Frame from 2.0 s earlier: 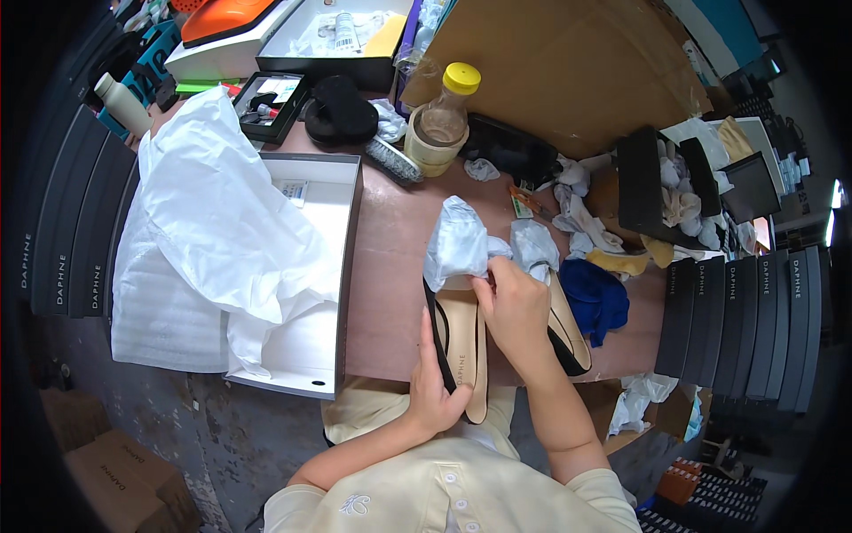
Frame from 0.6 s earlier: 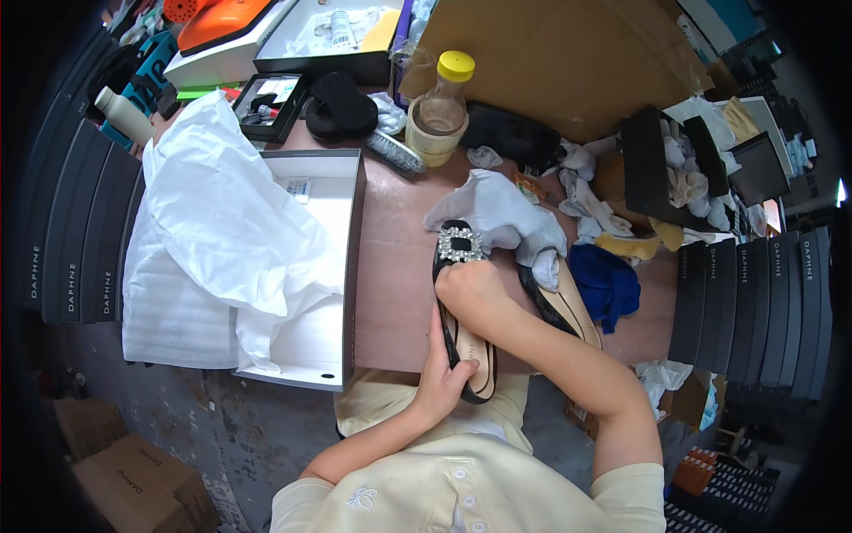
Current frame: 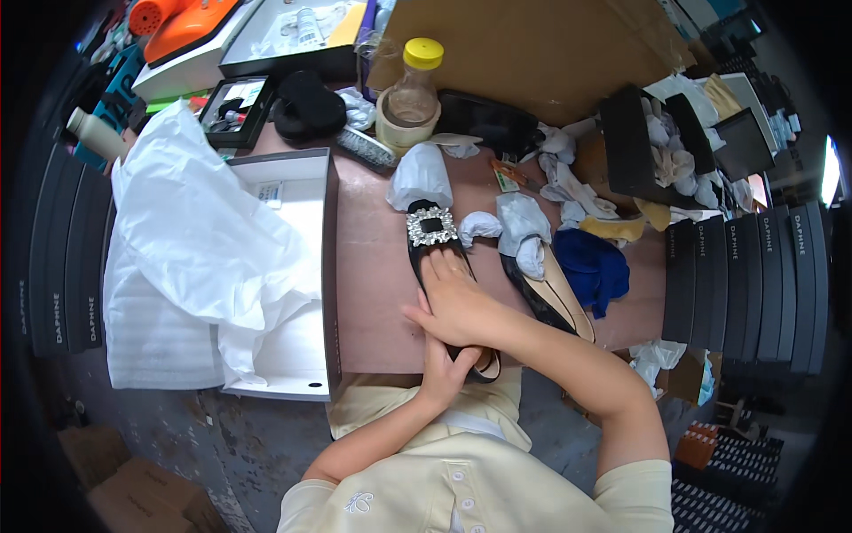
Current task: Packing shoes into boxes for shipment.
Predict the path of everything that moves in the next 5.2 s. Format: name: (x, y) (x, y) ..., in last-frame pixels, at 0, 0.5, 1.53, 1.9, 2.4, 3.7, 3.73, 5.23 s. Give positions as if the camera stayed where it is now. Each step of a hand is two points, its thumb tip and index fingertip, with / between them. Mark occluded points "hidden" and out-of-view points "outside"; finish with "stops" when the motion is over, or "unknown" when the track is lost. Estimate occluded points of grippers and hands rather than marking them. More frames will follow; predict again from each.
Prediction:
black pump with rhinestone buckle: (450, 286) (450, 296) (519, 266) stops
black pump with rhinestone buckle: (546, 277) (546, 277) (447, 301) (455, 322) (460, 324) (433, 307) (432, 307) (452, 271)
white tissue toe wrap: (522, 219) (522, 219) (420, 228) (447, 236) (416, 247) (555, 155) stops
white foam toe insert: hidden hidden hidden hidden (454, 278) (416, 271) (422, 275) (491, 168)
crumpled paper stuffing wad: (531, 257) (531, 257) (434, 274) (448, 289) (458, 313) (529, 197) stops
left hand: (475, 345)/(423, 296) (475, 352)/(430, 306) (452, 340)/(414, 299) (466, 368)/(413, 309) (458, 379)/(420, 309) (447, 372)/(396, 302) (444, 370)/(394, 301) (473, 323)/(407, 289)
right hand: (405, 304)/(431, 264) (397, 290)/(425, 271) (468, 386)/(480, 380) (463, 269)/(489, 258) (479, 261)/(470, 226) (441, 295)/(440, 291) (443, 304)/(444, 300) (404, 293)/(434, 259)

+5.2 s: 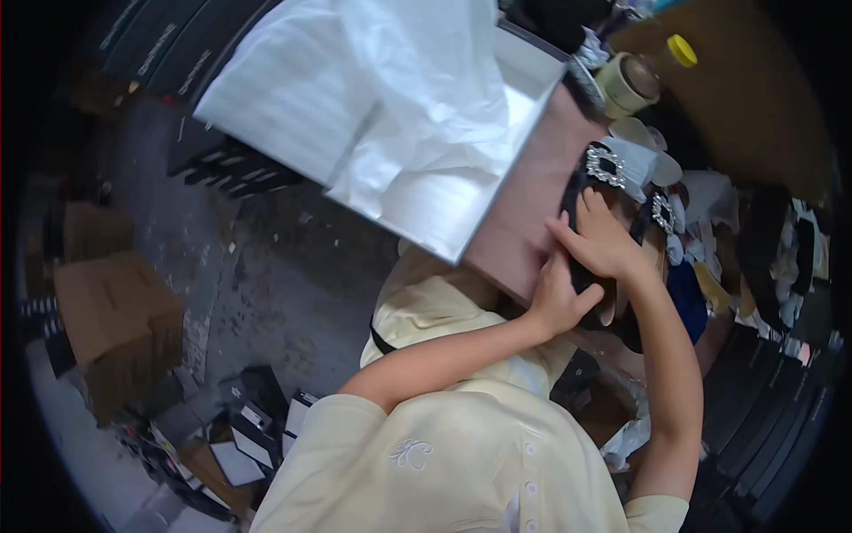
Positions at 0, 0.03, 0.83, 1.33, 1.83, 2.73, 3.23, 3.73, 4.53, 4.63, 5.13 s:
black pump with rhinestone buckle: (650, 253) (650, 253) (650, 253) (650, 253) (650, 253) (650, 253) (654, 298) (630, 296) (608, 322) (605, 322) (626, 303)
black pump with rhinestone buckle: (594, 227) (594, 226) (497, 387) (477, 371) (507, 339) (526, 295) (533, 248) (539, 247) (544, 282) (541, 280) (527, 266)
left hand: (593, 281)/(553, 215) (595, 277)/(554, 212) (490, 386)/(513, 371) (525, 379)/(502, 369) (514, 359)/(512, 353) (492, 349)/(517, 289) (524, 286)/(533, 251) (539, 268)/(596, 273) (550, 307)/(576, 353) (543, 299)/(574, 339) (534, 305)/(544, 285)
right hand: (551, 217)/(580, 207) (557, 230)/(580, 212) (623, 434)/(629, 351) (612, 422)/(602, 349) (626, 373)/(597, 318) (640, 330)/(684, 320) (653, 368)/(654, 351) (610, 373)/(586, 340) (609, 395)/(593, 361) (612, 395)/(594, 363) (620, 390)/(615, 368)

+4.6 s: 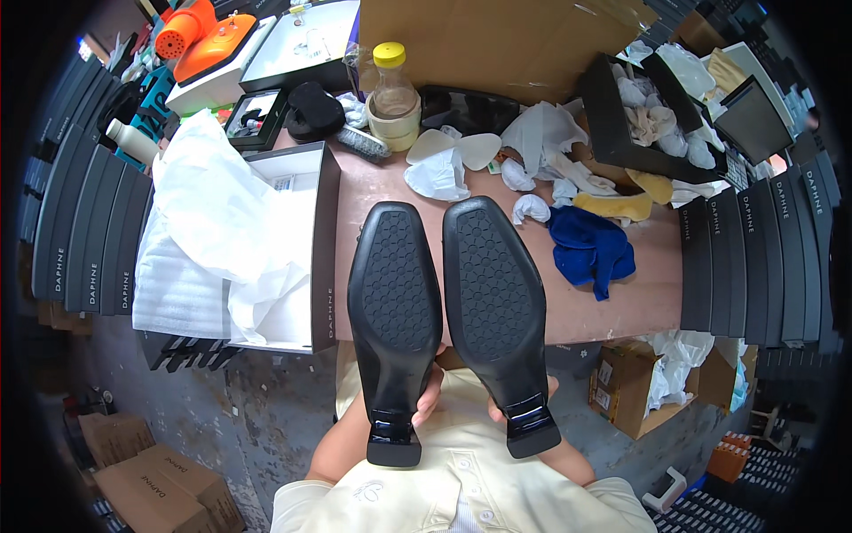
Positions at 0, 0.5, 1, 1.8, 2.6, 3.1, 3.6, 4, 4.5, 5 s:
black pump with rhinestone buckle: (498, 320) (509, 291) (469, 287) (494, 279) (492, 286) stops
black pump with rhinestone buckle: (395, 324) (399, 316) (376, 290) (403, 271) (417, 266) stops
white tissue toe wrap: (437, 176) (437, 176) (437, 176) (437, 176) (437, 176) (437, 176) (437, 176) (437, 176) (437, 176) (509, 151)
white tissue toe wrap: (543, 133) (543, 133) (543, 133) (543, 133) (543, 133) (543, 133) (543, 133) (543, 133) (549, 135) (543, 163)
white foam toe insert: (430, 145) (430, 145) (430, 145) (430, 145) (446, 141) (427, 188) (403, 250) (404, 255) (399, 250) (399, 250)
white foam toe insert: (478, 151) (478, 151) (478, 151) (478, 151) (483, 139) (475, 266) (481, 256) stops
left hand: (392, 340)/(438, 357) (408, 346)/(416, 323) (399, 361)/(349, 322) (395, 317)/(363, 283) (446, 156)/(434, 150) (408, 219)/(413, 201) (395, 284)/(397, 256) (387, 280)/(398, 253) (431, 201)/(409, 181) (490, 155)/(494, 146)
right hand: (546, 377)/(504, 361) (544, 370)/(538, 352) (495, 375)/(514, 373) (506, 355)/(528, 324) (495, 167)/(498, 161) (501, 283)/(503, 279) (537, 275)/(541, 256) (528, 233)/(531, 201) (521, 145)/(551, 113) (556, 187)/(563, 153)

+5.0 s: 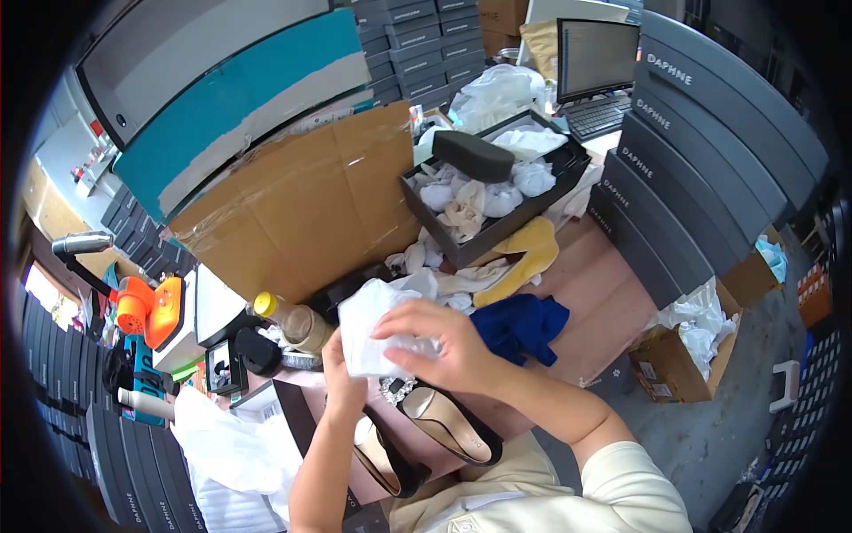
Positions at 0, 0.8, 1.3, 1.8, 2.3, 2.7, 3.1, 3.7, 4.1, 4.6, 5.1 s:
white tissue toe wrap: (373, 330) (488, 373) (535, 79) hidden hidden hidden hidden hidden hidden hidden hidden
white tissue toe wrap: (397, 326) (490, 373) (527, 81) hidden hidden hidden hidden hidden hidden hidden hidden
translucent white tissue sheet: hidden hidden hidden hidden hidden hidden (673, 312) (579, 481) (454, 423) (341, 421) (361, 436)
translucent white tissue sheet: hidden hidden hidden hidden hidden hidden (672, 312) (583, 483) (453, 425) (339, 423) (355, 440)
left hand: (367, 338)/(368, 326) (487, 367)/(485, 356) (498, 424)/(501, 388) (463, 429)/(468, 402) (462, 378)/(466, 359) (430, 364)/(434, 348) (490, 380)/(491, 364) (570, 447)/(566, 361) (402, 504)/(398, 479) (337, 459)/(349, 452) (354, 461)/(347, 447)
right hand: (388, 363)/(380, 334) (477, 401)/(490, 370) (512, 76)/(530, 94) (609, 284)/(616, 268) (666, 276)/(664, 274) (631, 298)/(631, 304) (670, 315)/(671, 317) (585, 494)/(559, 466) (508, 290)/(523, 258) (409, 411)/(412, 412) (393, 484)/(377, 461)

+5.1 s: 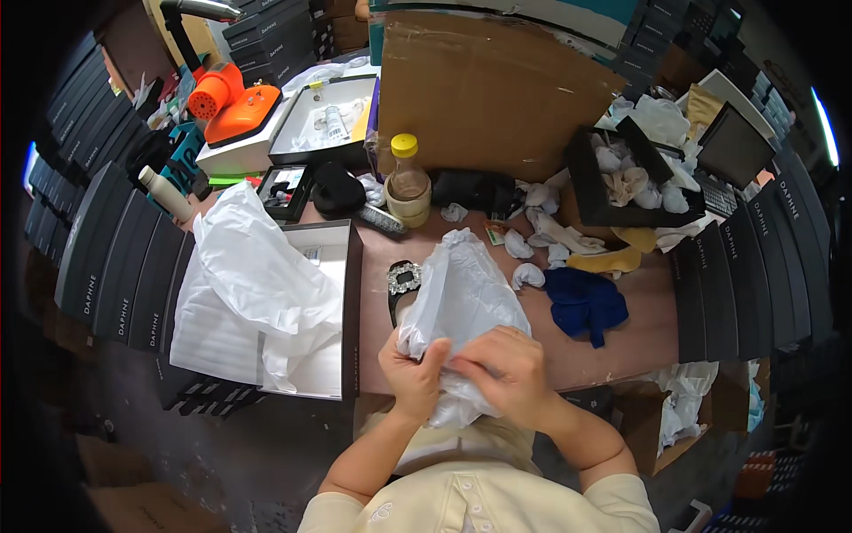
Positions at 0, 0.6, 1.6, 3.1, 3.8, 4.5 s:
black pump with rhinestone buckle: (403, 300) (403, 300) (403, 300) (432, 349) (423, 386) (435, 400)
white foam toe insert: hidden hidden hidden (421, 323) (427, 365) hidden
translucent white tissue sheet: (459, 313) (454, 291) (378, 272) (386, 284) (424, 311) (428, 343)
translucent white tissue sheet: (459, 313) (454, 292) (630, 311) stops
left hand: (434, 336)/(429, 319) (378, 326)/(416, 307) (270, 277)/(224, 225) (400, 330)/(413, 318) (409, 376)/(426, 365) (424, 366)/(420, 342)
right hand: (461, 377)/(466, 346) (485, 353)/(492, 348) (441, 252)/(448, 251) (460, 427)/(474, 394) (417, 262)/(423, 253) (486, 343)/(482, 298)

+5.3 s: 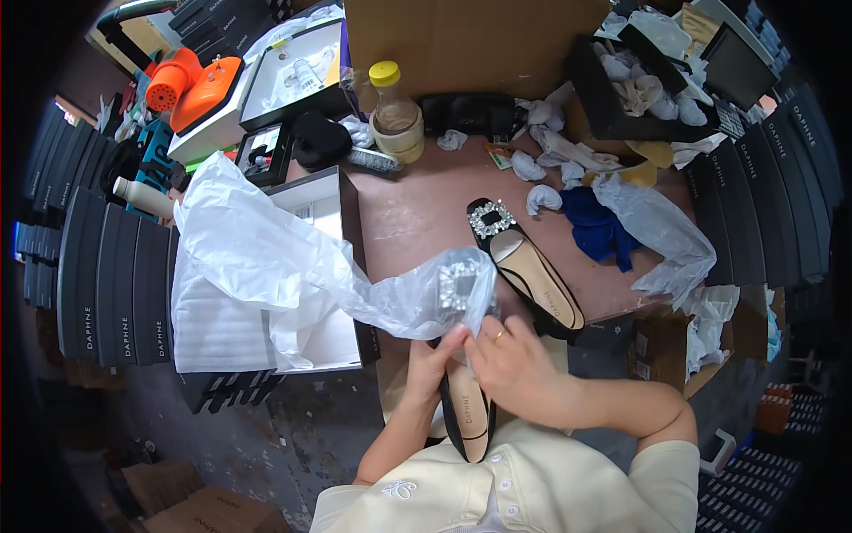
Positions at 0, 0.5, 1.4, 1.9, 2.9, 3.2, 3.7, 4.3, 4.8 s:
black pump with rhinestone buckle: (527, 266) (527, 266) (527, 266) (527, 266) (527, 266) (527, 266) (663, 300) (537, 306) (547, 341)
black pump with rhinestone buckle: (466, 366) (477, 373) (464, 367) (419, 280) (426, 278) stops
white foam toe insert: (507, 248) (507, 248) (507, 248) hidden hidden hidden (626, 287) (538, 281) hidden
translucent white tissue sheet: (426, 296) (417, 300) (454, 290) (408, 219) (383, 234) stops
translucent white tissue sheet: (662, 237) (662, 237) (662, 237) (662, 237) (545, 224) (486, 198) (509, 203) (492, 232) (536, 259)
left hand: (453, 326)/(448, 303) (465, 331)/(458, 308) (450, 329)/(430, 290) (397, 275)/(378, 229) (500, 228)/(506, 217) (455, 224)/(455, 213) (525, 239)/(507, 221) (531, 284)/(529, 270) (538, 314)/(548, 291)
right hand: (484, 359)/(476, 334) (477, 308)/(445, 253) (460, 311)/(451, 283) (531, 228)/(520, 173) (616, 220)/(613, 179) (582, 321)/(609, 276) (679, 383)/(691, 353) (576, 258)/(580, 213) (583, 302)/(561, 281)

